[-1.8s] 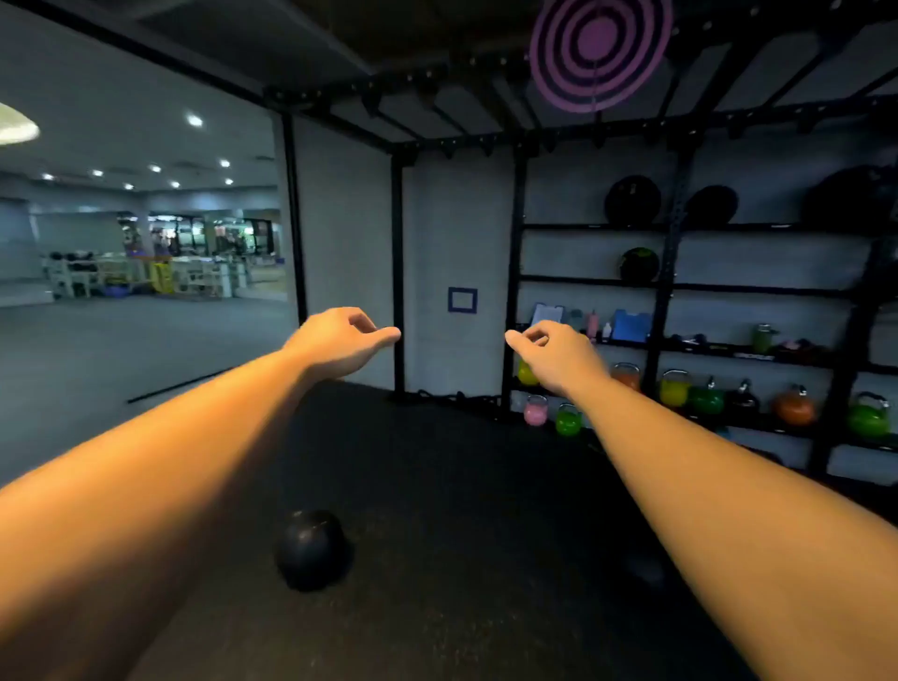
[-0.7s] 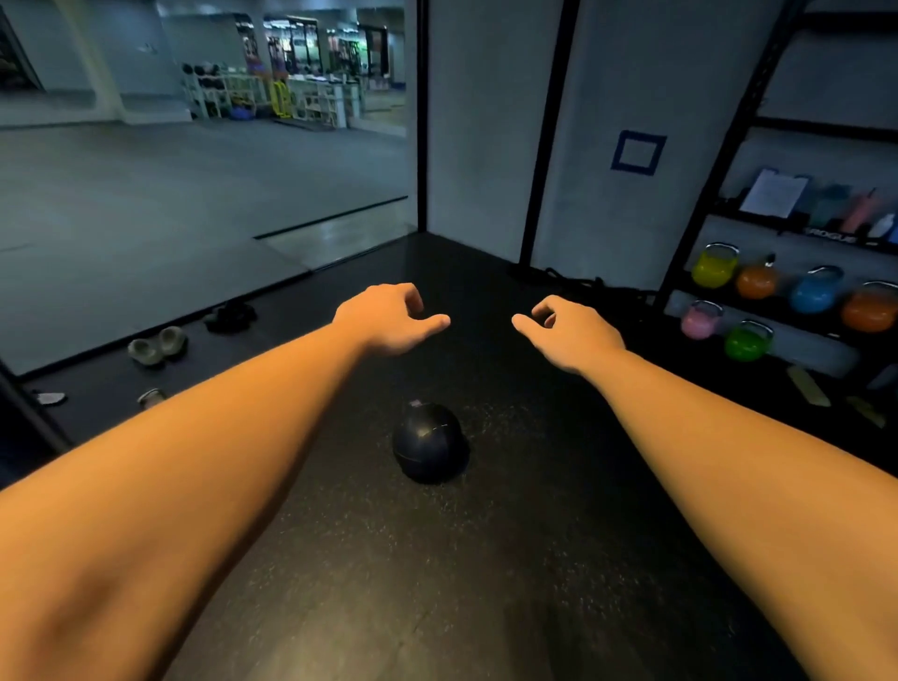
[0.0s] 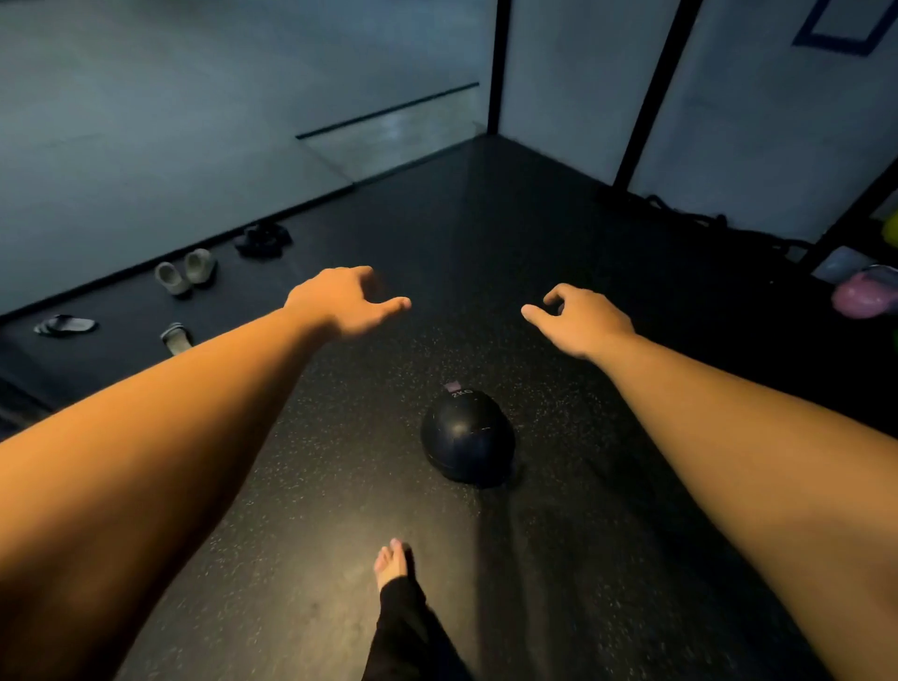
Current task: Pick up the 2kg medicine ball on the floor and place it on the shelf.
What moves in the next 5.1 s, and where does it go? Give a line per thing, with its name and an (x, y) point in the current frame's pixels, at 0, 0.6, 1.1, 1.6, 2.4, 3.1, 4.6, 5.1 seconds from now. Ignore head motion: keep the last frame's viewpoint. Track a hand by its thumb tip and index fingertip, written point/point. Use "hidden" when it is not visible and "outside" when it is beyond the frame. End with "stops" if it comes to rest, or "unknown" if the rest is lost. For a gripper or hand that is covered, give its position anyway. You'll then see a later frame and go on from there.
black 2kg medicine ball with purple tab: (467, 437) (467, 437) (465, 435) (466, 440) (541, 274) outside outside outside
left hand: (413, 297)/(377, 295) (450, 295)/(429, 305) (458, 378)/(435, 387) (451, 386)/(444, 412) (534, 223)/(513, 231) outside outside outside
right hand: (522, 306)/(546, 299) (482, 317)/(500, 319) (473, 388)/(494, 386) (473, 392)/(491, 395) (568, 241)/(593, 237) outside outside outside

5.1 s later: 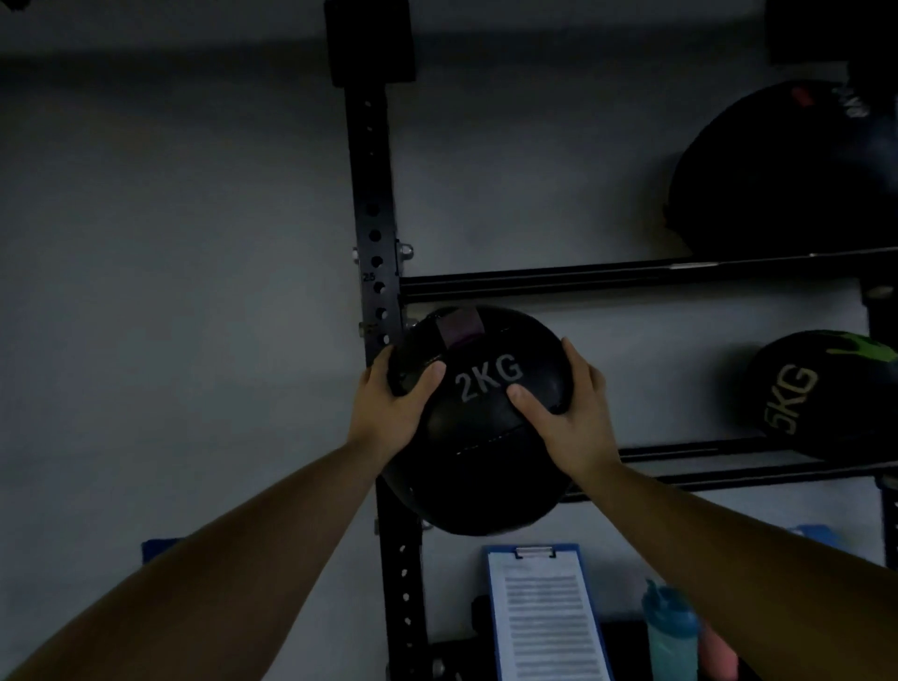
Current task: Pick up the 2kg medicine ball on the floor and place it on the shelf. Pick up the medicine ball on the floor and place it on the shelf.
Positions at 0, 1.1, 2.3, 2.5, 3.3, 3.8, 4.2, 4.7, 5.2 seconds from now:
black 2kg medicine ball with purple tab: (480, 420) (503, 416) (563, 419) stops
left hand: (447, 360)/(404, 346) (512, 374)/(466, 354) unknown
right hand: (516, 393)/(562, 337) (495, 395)/(501, 350) unknown

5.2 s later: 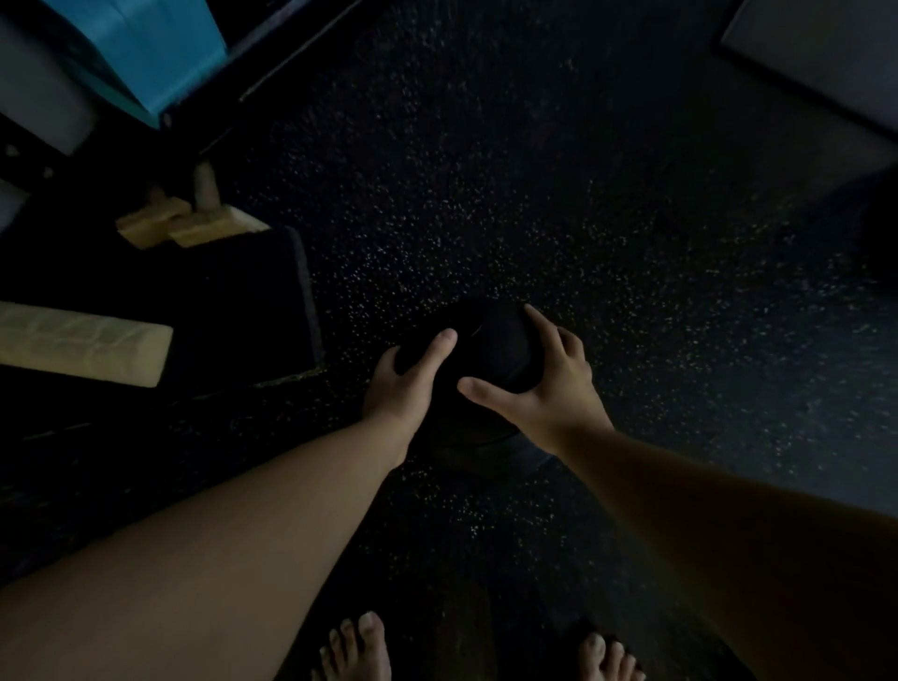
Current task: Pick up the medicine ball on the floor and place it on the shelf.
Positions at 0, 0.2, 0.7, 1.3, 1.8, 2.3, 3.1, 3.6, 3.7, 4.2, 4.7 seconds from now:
small plain black medicine ball: (477, 389) (443, 324) hidden hidden hidden hidden hidden hidden hidden hidden hidden
left hand: (449, 321)/(401, 336) (381, 212)/(332, 256) unknown
right hand: (461, 381)/(527, 297) (414, 312)/(522, 174) unknown

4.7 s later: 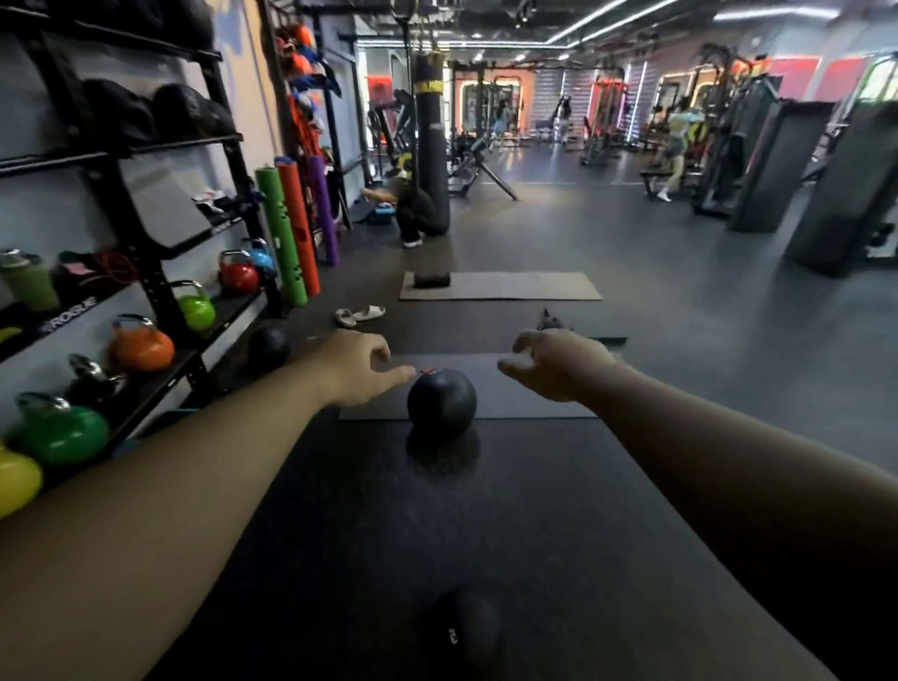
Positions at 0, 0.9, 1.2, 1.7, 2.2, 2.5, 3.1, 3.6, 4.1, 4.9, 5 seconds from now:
small black medicine ball with white number: (464, 630) (464, 630) (464, 630) (464, 630) (463, 620) (462, 620) (408, 564) (240, 410) outside outside outside
left hand: (418, 368)/(389, 366) (461, 449)/(432, 453) (446, 487)/(419, 484) (448, 553)/(426, 552) (453, 600)/(430, 617) (448, 595)/(429, 624) (396, 551)/(372, 572) (219, 395)/(183, 413) outside outside outside
right hand: (492, 362)/(512, 348) (486, 442)/(493, 432) (470, 482)/(474, 464) (452, 549)/(457, 529) (454, 618)/(453, 583) (453, 618)/(451, 581) (405, 570)/(399, 529) (233, 422)/(224, 365) outside outside outside

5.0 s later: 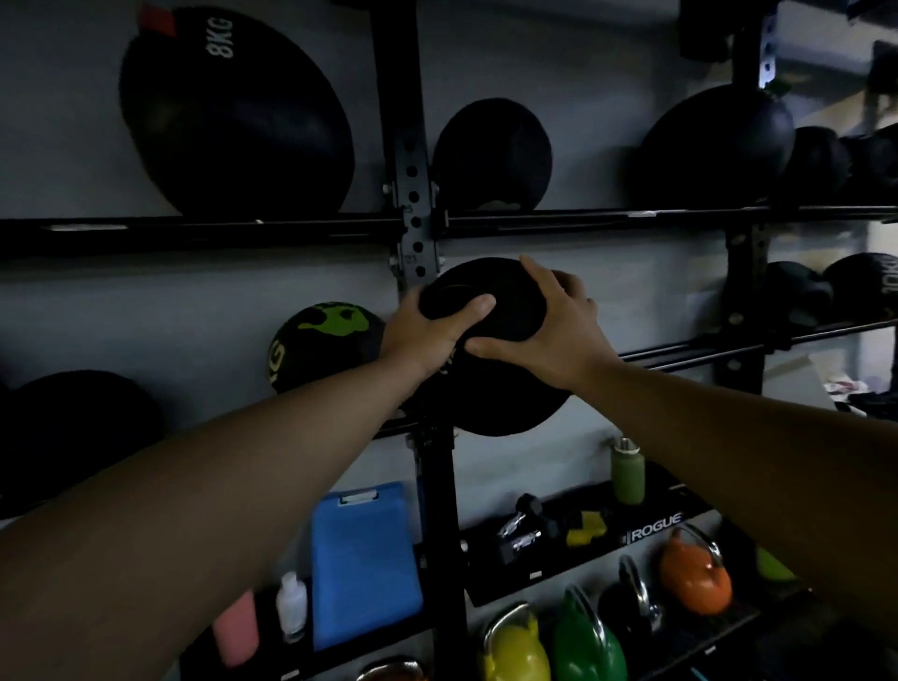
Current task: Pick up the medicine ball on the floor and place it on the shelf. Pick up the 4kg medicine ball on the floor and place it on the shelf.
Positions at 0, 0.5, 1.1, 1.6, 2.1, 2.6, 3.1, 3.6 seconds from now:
small black medicine ball with white number: (491, 347) (518, 336) (506, 360) (515, 355) (546, 359) stops
left hand: (493, 299)/(452, 290) (520, 305)/(494, 293) (514, 350)/(489, 325) (533, 373)/(509, 342) (609, 422)/(593, 403) outside unknown
right hand: (472, 346)/(523, 260) (506, 334)/(521, 284) (496, 328)/(488, 318) (524, 375)/(523, 343) (687, 435)/(693, 414) outside unknown

